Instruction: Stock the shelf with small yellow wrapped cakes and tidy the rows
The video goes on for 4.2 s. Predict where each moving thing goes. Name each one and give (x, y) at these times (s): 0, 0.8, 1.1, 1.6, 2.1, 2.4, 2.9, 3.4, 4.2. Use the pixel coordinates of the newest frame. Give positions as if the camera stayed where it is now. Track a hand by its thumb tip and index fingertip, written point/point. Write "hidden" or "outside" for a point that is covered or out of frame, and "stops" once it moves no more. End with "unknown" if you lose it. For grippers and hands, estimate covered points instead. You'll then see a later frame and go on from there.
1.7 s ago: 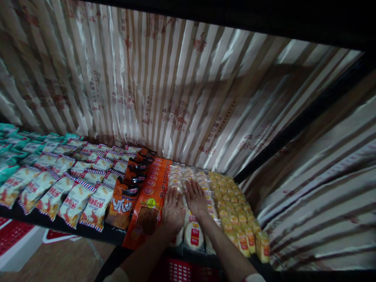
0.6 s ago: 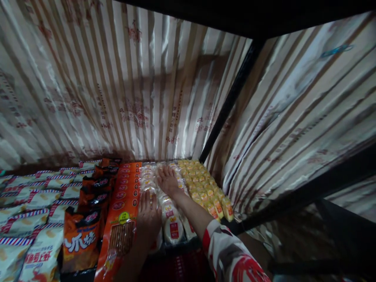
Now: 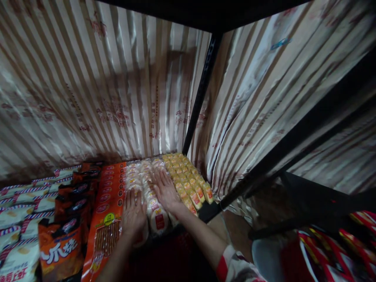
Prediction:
left hand: (143, 203)/(139, 192) (167, 210)/(167, 204) (190, 226)/(191, 214) (191, 226)/(191, 211) (192, 231)/(192, 212) (193, 234)/(194, 215) (192, 233)/(193, 215) (191, 234)/(193, 216) (194, 237)/(195, 218)
right hand: (156, 187)/(155, 174) (203, 229)/(196, 219) (205, 229)/(197, 216) (206, 225)/(197, 213) (206, 222)/(198, 209) (209, 220)/(201, 206) (211, 214)/(209, 199) (209, 210)/(208, 196) (205, 225)/(199, 212)

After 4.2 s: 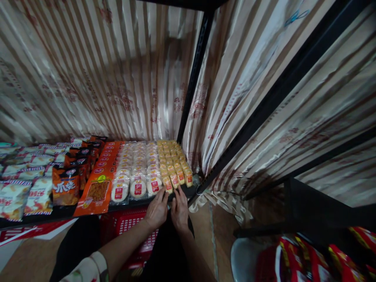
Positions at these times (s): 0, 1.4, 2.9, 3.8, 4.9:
left hand: (163, 206)/(169, 193) (163, 205)/(169, 192) (149, 208)/(152, 198) (135, 213)/(140, 200) (119, 213)/(123, 199)
right hand: (175, 199)/(174, 189) (176, 192)/(177, 181) (152, 204)/(150, 193) (147, 200)/(144, 189) (139, 203)/(134, 191)

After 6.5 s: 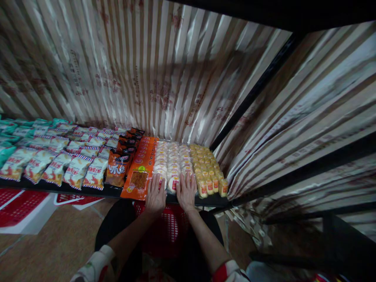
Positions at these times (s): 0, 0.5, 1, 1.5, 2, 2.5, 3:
left hand: (164, 191)/(165, 179) (170, 182)/(168, 172) (170, 182)/(168, 171) (173, 179)/(171, 167) (174, 175)/(171, 163) (172, 172)/(170, 162) (179, 170)/(179, 162)

